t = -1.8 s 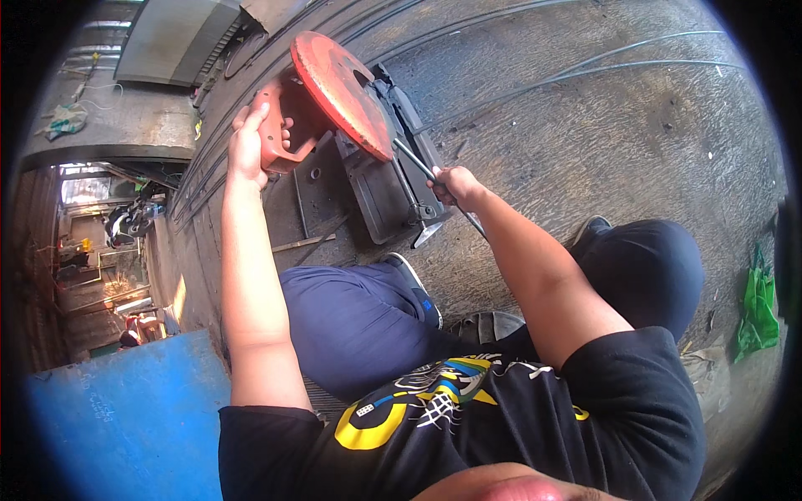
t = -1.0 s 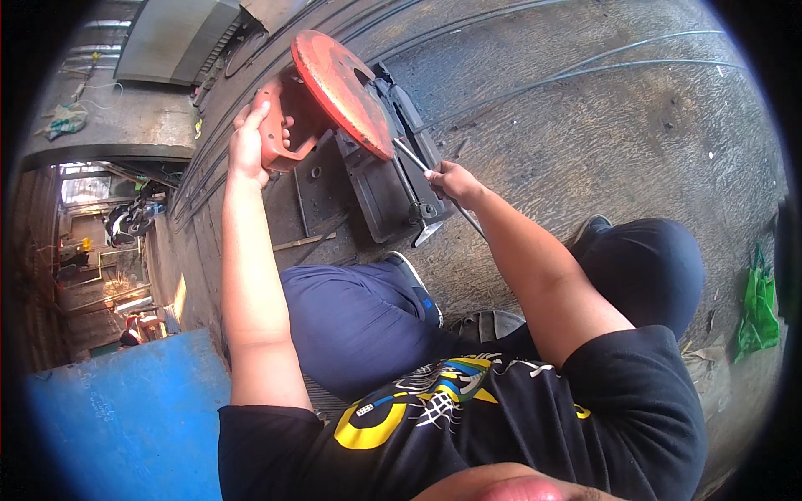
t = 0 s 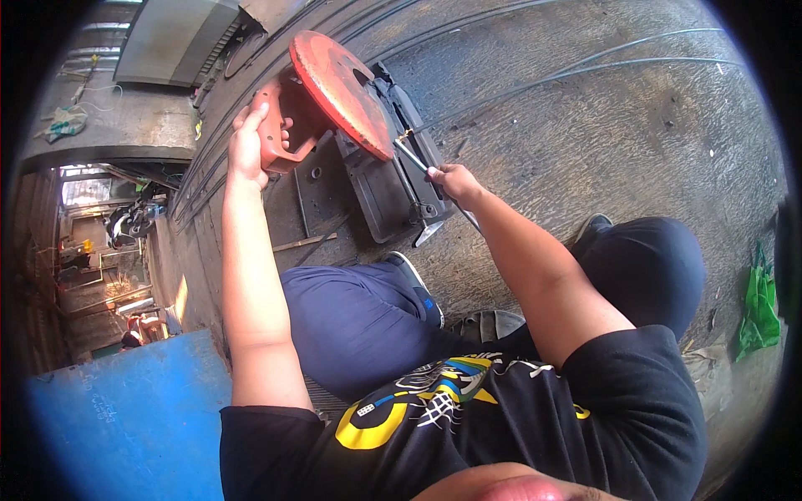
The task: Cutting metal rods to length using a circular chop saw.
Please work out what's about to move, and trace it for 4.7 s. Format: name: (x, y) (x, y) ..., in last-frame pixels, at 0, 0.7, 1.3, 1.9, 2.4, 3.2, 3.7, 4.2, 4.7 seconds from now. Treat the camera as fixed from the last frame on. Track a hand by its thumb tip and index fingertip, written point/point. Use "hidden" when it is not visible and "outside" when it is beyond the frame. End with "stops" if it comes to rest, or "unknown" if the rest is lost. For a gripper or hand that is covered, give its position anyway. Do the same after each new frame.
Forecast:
short metal rod: (439, 182) (439, 181) (439, 183) (439, 180) (438, 183) (474, 181) (446, 155) (296, 189) (304, 158)
left hand: (265, 103)/(274, 103) (265, 103)/(274, 100) (265, 104)/(274, 101) (266, 103)/(275, 101) (265, 104)/(275, 102) (268, 104)/(271, 100) (281, 118)/(274, 98) (215, 160)/(236, 146) (203, 164)/(226, 142)
right hand: (427, 171)/(428, 181) (429, 167)/(428, 179) (422, 175)/(430, 180) (426, 169)/(425, 181) (423, 170)/(425, 182) (457, 158)/(457, 171) (427, 98)/(423, 125) (315, 172)/(331, 169) (375, 202)/(390, 183)

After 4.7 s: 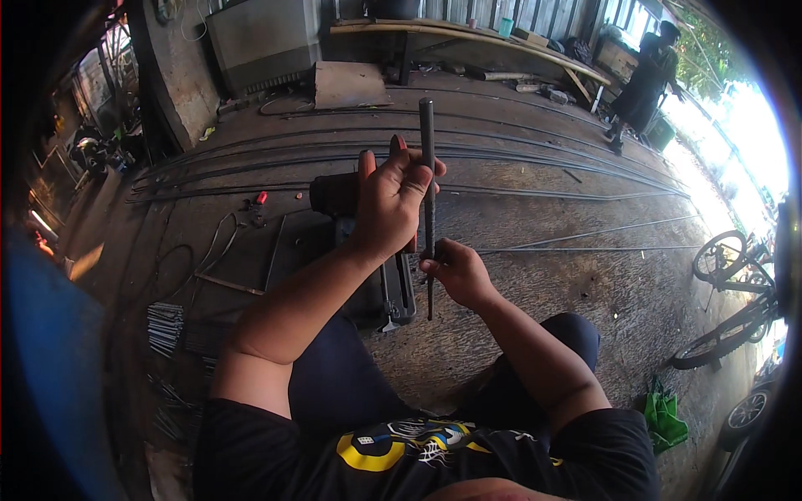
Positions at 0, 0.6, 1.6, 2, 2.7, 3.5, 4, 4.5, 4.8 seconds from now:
short metal rod: (429, 210) (425, 225) (474, 177) (454, 189) (439, 195) (431, 195) (431, 199) (428, 205) (434, 192)
left hand: (430, 168)/(438, 171) (427, 174)/(432, 177) (292, 140)/(378, 96) (277, 145)/(372, 87) (271, 146)/(367, 87) (273, 150)/(371, 95) unknown
right hand: (422, 265)/(431, 260) (419, 282)/(419, 277) (509, 202)/(511, 196) (492, 215)/(492, 211) (471, 229)/(477, 220) (470, 237)/(475, 226) (474, 234)/(472, 227) (461, 245)/(474, 233) (470, 232)/(475, 228)

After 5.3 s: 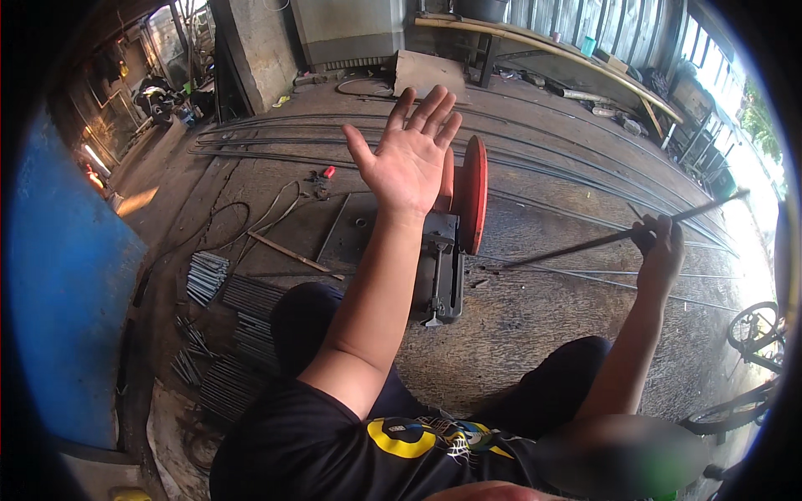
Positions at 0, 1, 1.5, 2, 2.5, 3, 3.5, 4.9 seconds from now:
short metal rod: (630, 233) (521, 182) (477, 188) (486, 238) (476, 295) (470, 292) (475, 285) (470, 283)
left hand: (340, 126)/(420, 91) (491, 153)/(498, 148) (463, 155)/(467, 156) (448, 240)/(436, 254) (405, 243)/(394, 251) (397, 242)/(389, 251) stops
right hand: (666, 217)/(658, 216) (574, 227)/(561, 229) (489, 245)/(491, 245) (501, 257)/(500, 270) (491, 308)/(491, 306) (484, 299)/(490, 302) (491, 307)/(494, 304) (485, 300)/(491, 301)

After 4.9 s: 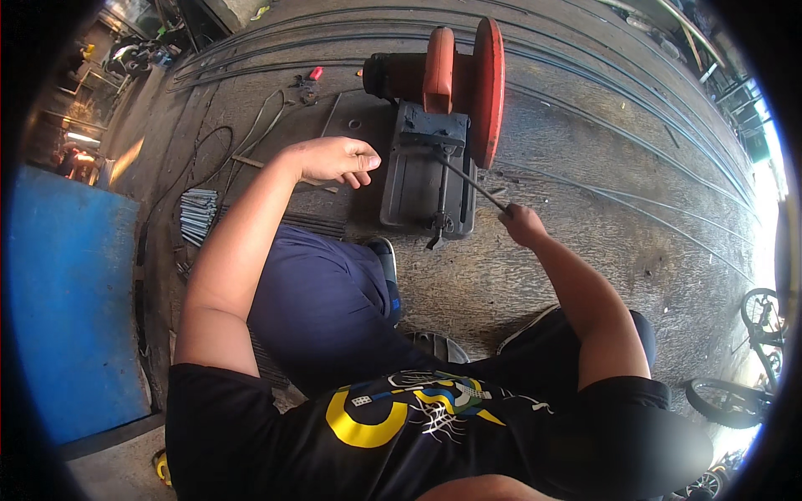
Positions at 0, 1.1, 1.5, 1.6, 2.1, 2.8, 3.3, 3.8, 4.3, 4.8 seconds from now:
short metal rod: (485, 194) (448, 184) (456, 155) (465, 154) (505, 161) (483, 146) (488, 143) (483, 148) (503, 128) (569, 132)
left hand: (380, 161)/(377, 163) (403, 200)/(398, 179) (461, 170)/(466, 159) (475, 177)/(472, 165) (520, 191)/(505, 172) (504, 174)/(493, 155) (507, 178)/(495, 162) (492, 154)/(503, 164) (515, 147)/(518, 145) (574, 136)/(583, 137)
right hand: (502, 216)/(509, 217) (455, 217)/(456, 214) (455, 218)/(440, 208) (464, 222)/(447, 209) (481, 223)/(479, 196) (475, 210)/(457, 199) (475, 208)/(463, 198) (467, 209)/(470, 187) (497, 178)/(457, 188) (575, 154)/(543, 130)

